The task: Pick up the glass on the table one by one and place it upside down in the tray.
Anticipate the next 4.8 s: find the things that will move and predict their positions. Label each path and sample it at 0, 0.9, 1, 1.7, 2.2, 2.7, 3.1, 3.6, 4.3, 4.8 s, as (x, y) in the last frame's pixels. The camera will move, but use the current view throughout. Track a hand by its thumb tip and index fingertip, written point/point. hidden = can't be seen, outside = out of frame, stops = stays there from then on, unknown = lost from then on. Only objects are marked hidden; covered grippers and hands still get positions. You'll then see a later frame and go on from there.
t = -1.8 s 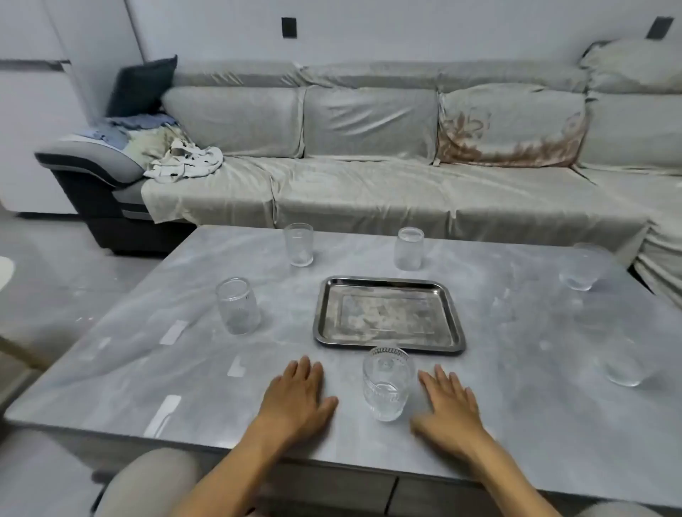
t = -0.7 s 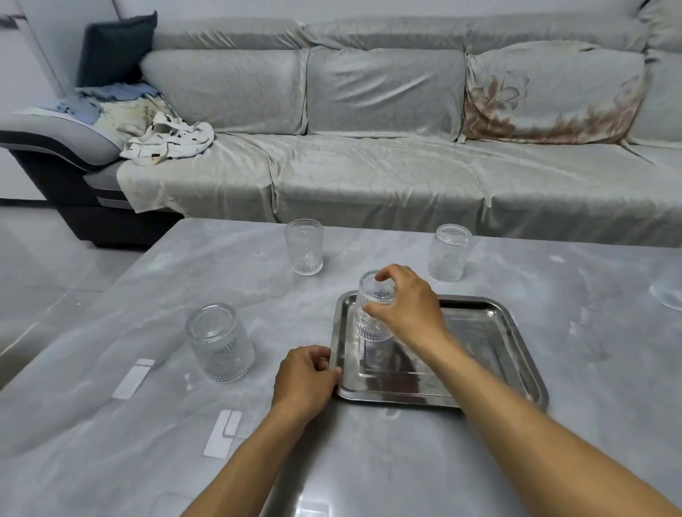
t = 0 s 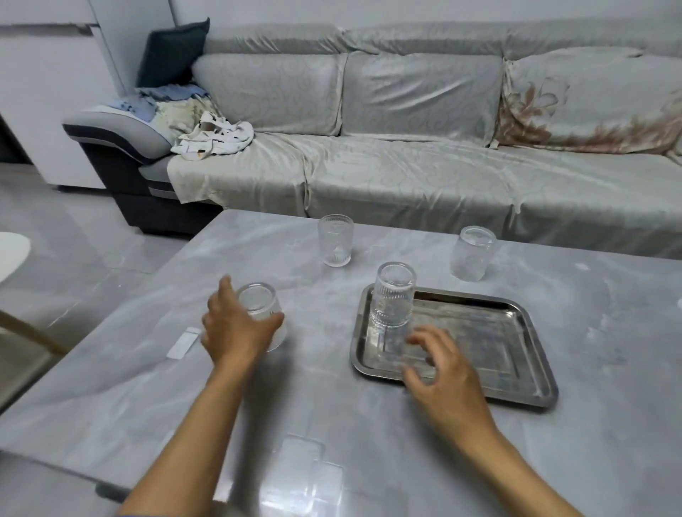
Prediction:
ribbed clear glass: (261, 312) (390, 331) (396, 328) (388, 327) stops
ribbed clear glass: outside outside outside outside outside (499, 278) (435, 300) (439, 291) stops
ribbed clear glass: (472, 254) (472, 254) (472, 254) (472, 254) (472, 254) (472, 254) (472, 254) (472, 254) (496, 246) (457, 325)
left hand: (279, 314)/(232, 284) (416, 347)/(383, 295) (420, 352)/(383, 291) (481, 399)/(482, 355) (463, 339)/(474, 319) (359, 330)/(358, 325) (359, 334)/(364, 335) (361, 313)/(362, 318) (359, 315)/(359, 314) (356, 331)/(353, 324)
right hand: (405, 368)/(404, 345) (436, 400)/(423, 385) (440, 406)/(428, 384) outside outside (488, 275)/(520, 253) (423, 301)/(439, 271) (469, 264)/(490, 245) (486, 247)/(513, 228) (443, 331)/(465, 291)

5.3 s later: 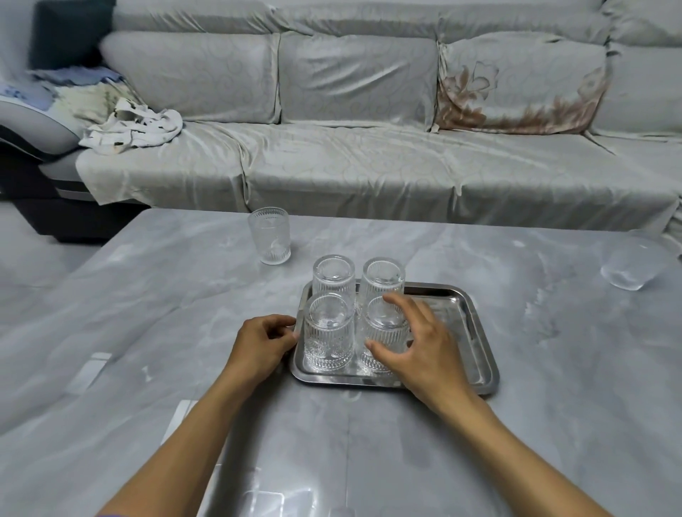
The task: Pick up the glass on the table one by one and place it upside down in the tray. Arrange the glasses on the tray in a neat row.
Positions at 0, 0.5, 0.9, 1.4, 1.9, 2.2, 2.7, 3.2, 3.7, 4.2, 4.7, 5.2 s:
ribbed clear glass: (271, 236) (277, 236) (329, 183) (453, 260) (433, 294) (430, 291) stops
ribbed clear glass: (635, 262) (635, 262) (635, 262) (635, 262) (635, 262) (635, 262) (635, 262) (642, 260) (613, 286) (409, 333) (458, 331) (439, 335)
left hand: (298, 333)/(296, 325) (277, 243)/(271, 224) (328, 185)/(327, 195) (439, 285)/(430, 262) (411, 317)/(388, 278) (412, 315)/(389, 279) (563, 394)/(553, 332) (544, 380)/(542, 319) (553, 369)/(524, 298) (458, 370)/(411, 306) (312, 334)/(294, 303) (338, 359)/(316, 322)
right hand: (367, 344)/(383, 295) (378, 322)/(403, 269) (479, 235)/(478, 235) (477, 247)/(472, 250) (419, 303)/(437, 268) (416, 316)/(437, 263) (610, 303)/(618, 279) (643, 282)/(644, 264) (634, 307)/(650, 295) (430, 372)/(434, 306) (436, 343)/(474, 306) (417, 353)/(455, 301)

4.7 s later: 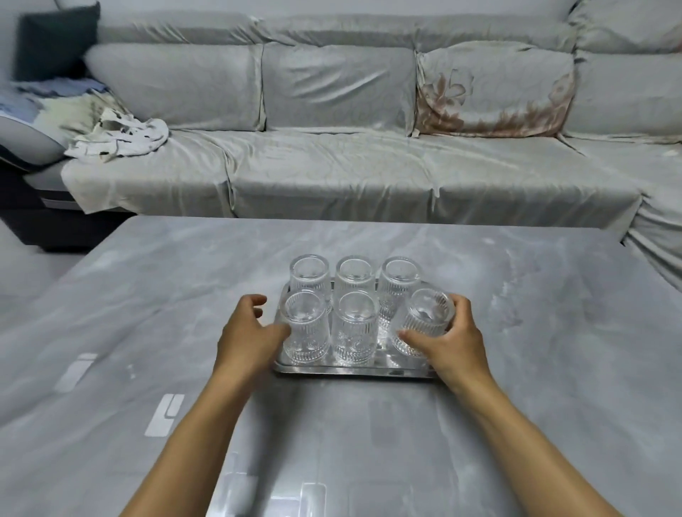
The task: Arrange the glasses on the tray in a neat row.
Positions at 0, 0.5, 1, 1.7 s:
ribbed clear glass: (422, 321) (406, 326) stops
left hand: (285, 328)/(270, 300) (311, 350)/(290, 317) (288, 361)/(303, 289) (284, 374)/(278, 343)
right hand: (399, 332)/(434, 298) (384, 342)/(419, 293) (431, 346)/(409, 291) (458, 362)/(458, 360)

